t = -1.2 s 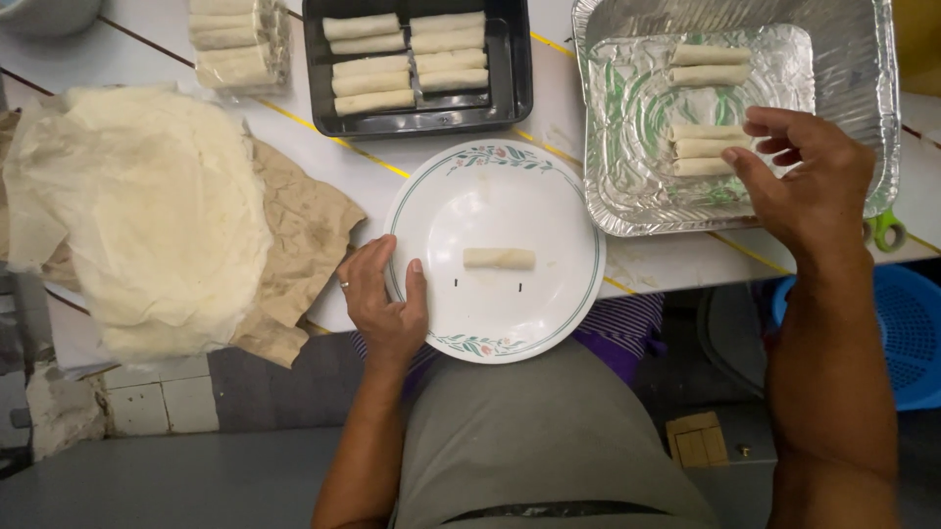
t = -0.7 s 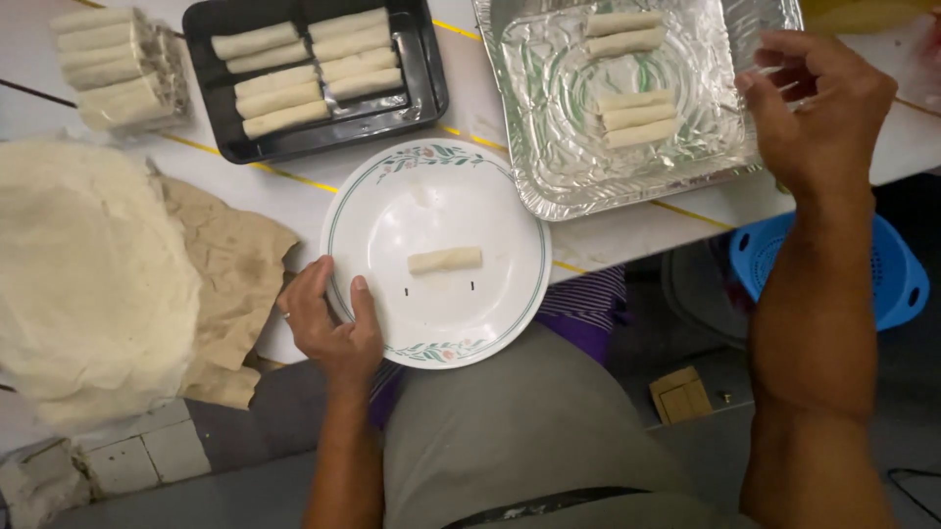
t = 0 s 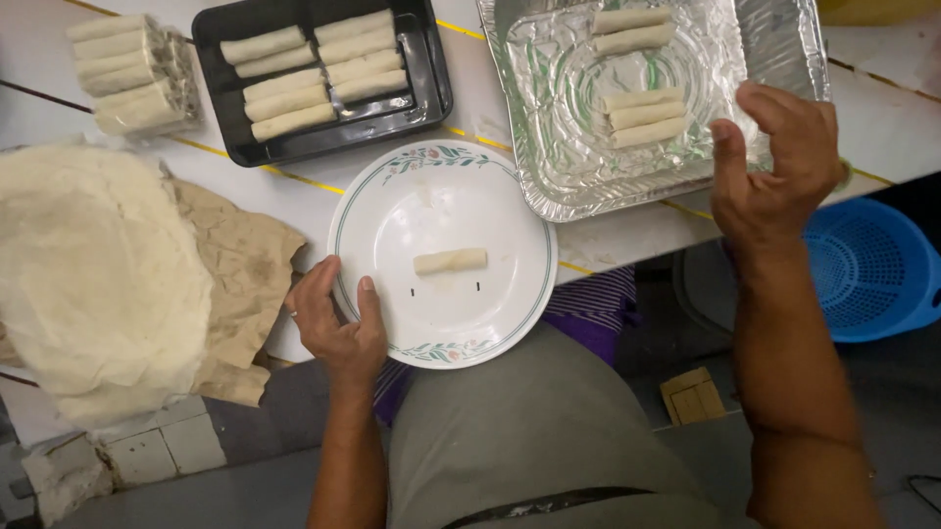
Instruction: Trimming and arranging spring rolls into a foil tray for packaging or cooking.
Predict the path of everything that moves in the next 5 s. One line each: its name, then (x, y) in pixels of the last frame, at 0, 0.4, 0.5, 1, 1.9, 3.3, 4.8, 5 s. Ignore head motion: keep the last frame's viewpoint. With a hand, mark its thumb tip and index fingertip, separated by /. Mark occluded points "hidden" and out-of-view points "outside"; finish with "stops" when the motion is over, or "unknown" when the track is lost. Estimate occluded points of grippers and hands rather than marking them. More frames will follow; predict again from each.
left hand: (361, 280)/(334, 264) (359, 280)/(331, 259) (357, 278)/(330, 257) (334, 265)/(328, 238) (328, 259)/(329, 238) (346, 276)/(337, 263) stops
right hand: (723, 118)/(740, 95) (800, 126)/(835, 88) (795, 139)/(843, 99) (791, 155)/(848, 111) (787, 157)/(834, 112) (791, 156)/(835, 111) stops

